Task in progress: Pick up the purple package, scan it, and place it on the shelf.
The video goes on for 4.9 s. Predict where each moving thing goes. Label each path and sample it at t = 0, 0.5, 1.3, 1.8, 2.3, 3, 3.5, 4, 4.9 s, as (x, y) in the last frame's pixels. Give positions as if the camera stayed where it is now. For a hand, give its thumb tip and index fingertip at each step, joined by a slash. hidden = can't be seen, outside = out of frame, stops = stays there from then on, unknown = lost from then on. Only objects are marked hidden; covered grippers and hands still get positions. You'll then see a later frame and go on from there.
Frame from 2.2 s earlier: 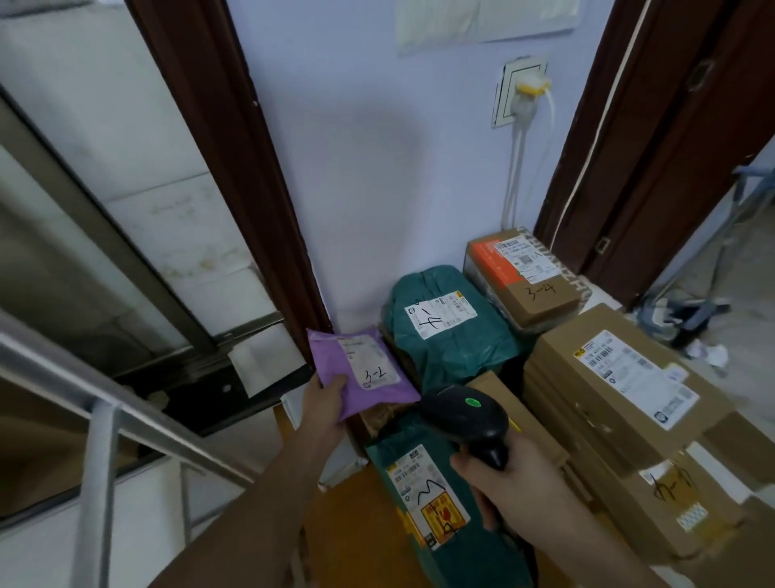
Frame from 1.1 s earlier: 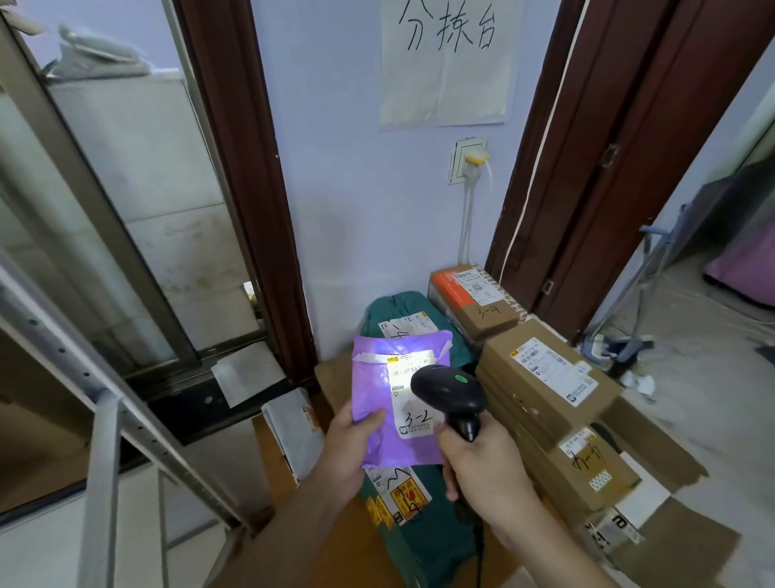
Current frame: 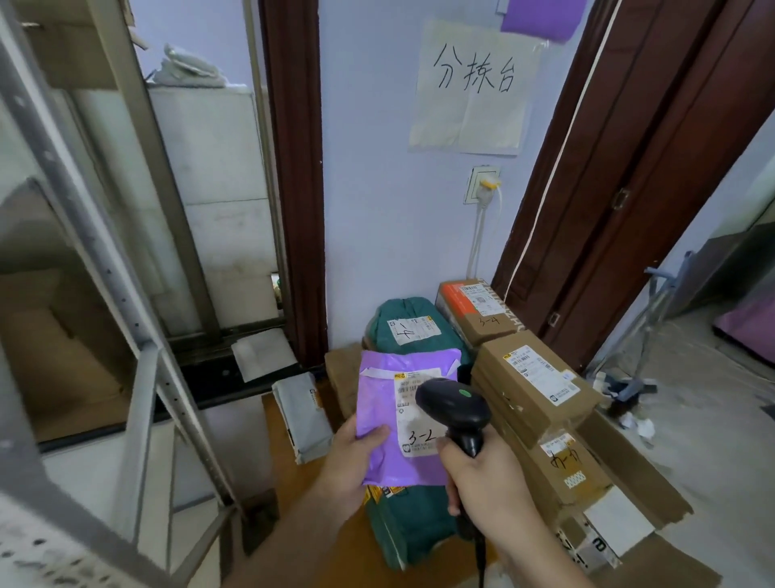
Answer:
black handheld barcode scanner: (457, 410) (420, 570) hidden hidden hidden hidden hidden hidden hidden
purple mailer package: (406, 416) (313, 544) hidden hidden hidden hidden hidden hidden hidden
left hand: (390, 432)/(391, 416) outside/(300, 574) unknown
right hand: (441, 445)/(445, 460) outside unknown

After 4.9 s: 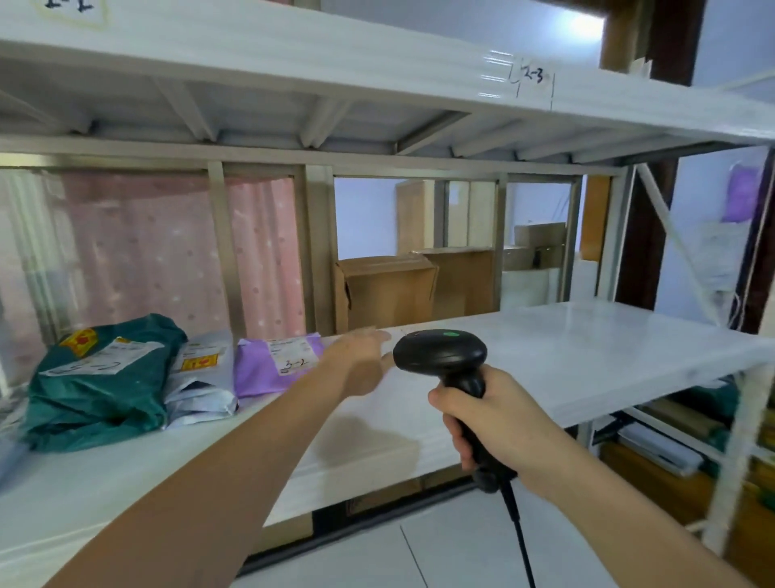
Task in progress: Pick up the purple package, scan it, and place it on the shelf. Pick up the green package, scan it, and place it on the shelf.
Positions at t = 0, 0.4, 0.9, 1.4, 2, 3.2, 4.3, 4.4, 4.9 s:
black handheld barcode scanner: (446, 358) (769, 417) outside outside outside outside outside outside outside
left hand: (382, 359)/(383, 345) (640, 390)/(634, 359) outside outside outside outside/(737, 457) outside outside outside
right hand: (434, 395)/(442, 404) (746, 459)/outside outside outside outside outside outside outside outside

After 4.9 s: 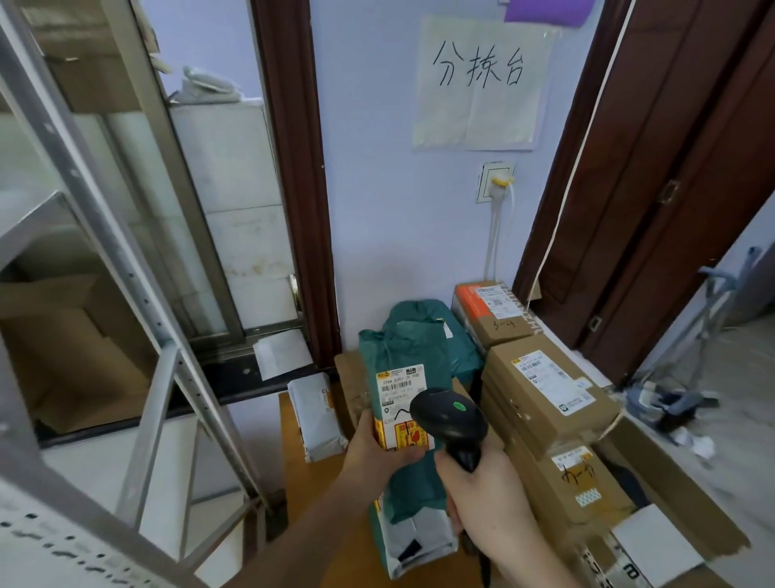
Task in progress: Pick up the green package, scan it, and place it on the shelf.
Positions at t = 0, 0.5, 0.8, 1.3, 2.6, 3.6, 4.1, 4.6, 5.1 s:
black handheld barcode scanner: (452, 421) (449, 428) (432, 442) (382, 496) hidden hidden hidden hidden hidden
long green package with yellow sticker: (408, 412) (406, 422) (398, 431) (342, 478) hidden hidden hidden hidden hidden
left hand: (423, 455)/(395, 416) (423, 465)/(395, 425) (425, 476)/(393, 430) (361, 517)/(333, 469) unknown
right hand: (438, 457)/(447, 468) (430, 462)/(441, 479) (413, 480)/(425, 494) (367, 542)/(372, 558) unknown

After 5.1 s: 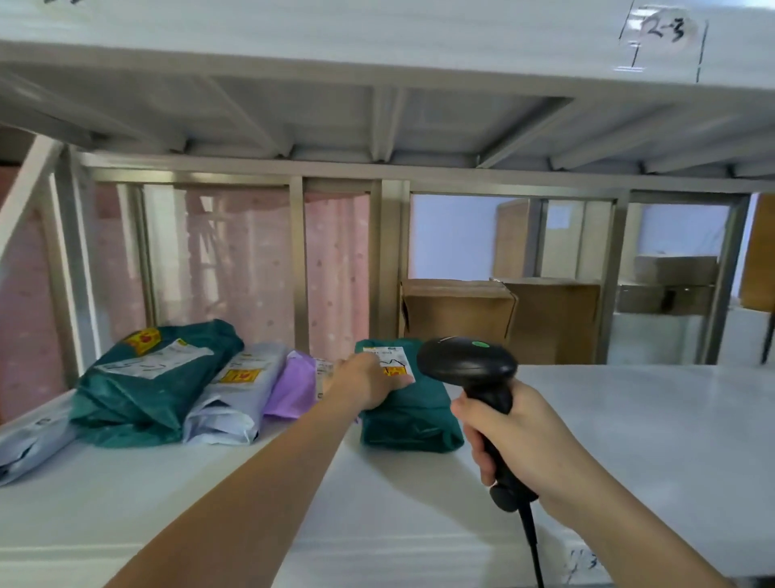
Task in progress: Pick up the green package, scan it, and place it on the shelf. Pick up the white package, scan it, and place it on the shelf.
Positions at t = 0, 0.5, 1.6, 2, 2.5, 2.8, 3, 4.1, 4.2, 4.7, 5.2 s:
black handheld barcode scanner: (472, 366) (586, 416) hidden hidden outside outside outside outside outside outside outside
left hand: (410, 376)/(376, 371) (523, 401)/(528, 396) unknown
right hand: (456, 405)/(470, 423) (561, 461)/(572, 470) unknown

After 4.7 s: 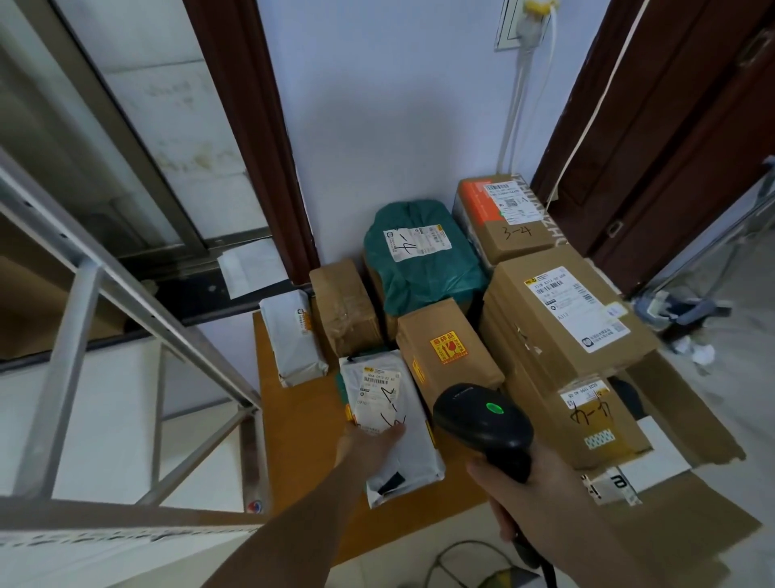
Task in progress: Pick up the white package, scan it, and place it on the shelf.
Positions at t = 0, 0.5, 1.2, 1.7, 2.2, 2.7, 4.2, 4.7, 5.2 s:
black handheld barcode scanner: (487, 423) (481, 433) (471, 444) (445, 444) (424, 418) (381, 429) hidden hidden hidden
white mailer package with black tape: (391, 422) (388, 422) (384, 429) (367, 439) (353, 396) (341, 382) hidden hidden hidden
left hand: (404, 422)/(367, 431) (388, 424)/(354, 428) (372, 426)/(367, 432) (362, 450)/(356, 434) (373, 421)/(368, 377) (373, 422)/(363, 370) unknown
right hand: (468, 465)/(486, 477) (462, 477)/(480, 488) (453, 489)/(464, 494) (429, 493)/(440, 497) (409, 475)/(417, 499) (365, 480)/(364, 506) unknown

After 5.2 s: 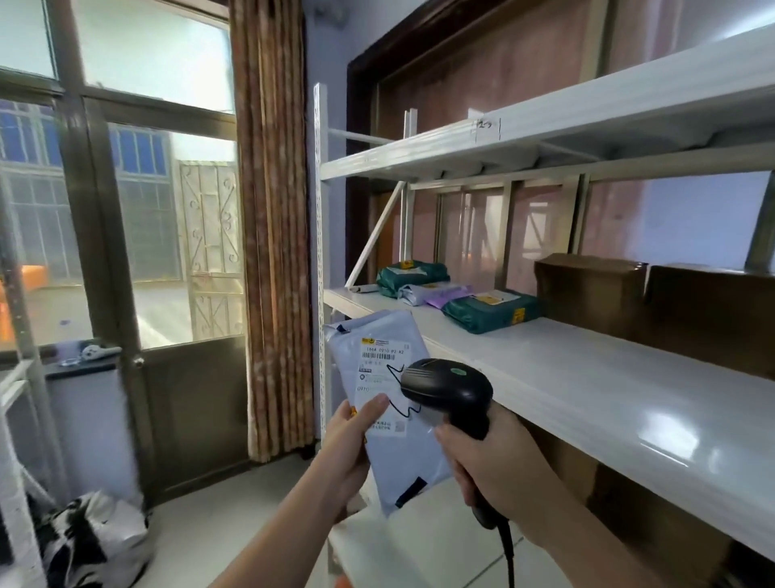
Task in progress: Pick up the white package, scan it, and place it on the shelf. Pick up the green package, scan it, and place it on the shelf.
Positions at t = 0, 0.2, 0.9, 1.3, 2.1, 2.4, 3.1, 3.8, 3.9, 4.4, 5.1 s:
black handheld barcode scanner: (452, 389) (441, 348) (505, 288) (545, 286) (556, 321) (572, 419) hidden hidden hidden hidden hidden
white mailer package with black tape: (390, 406) (397, 364) (462, 275) (501, 296) (481, 302) (481, 302) hidden hidden hidden hidden hidden
left hand: (386, 404)/(387, 392) (393, 360)/(396, 355) (488, 274)/(494, 282) (532, 289)/(526, 288) (611, 347)/(637, 342) (727, 497)/outside unknown
right hand: (436, 425)/(446, 436) (428, 375)/(436, 384) (486, 309)/(489, 319) (528, 306)/(534, 319) (537, 343)/(538, 345) (537, 436)/(537, 444) unknown

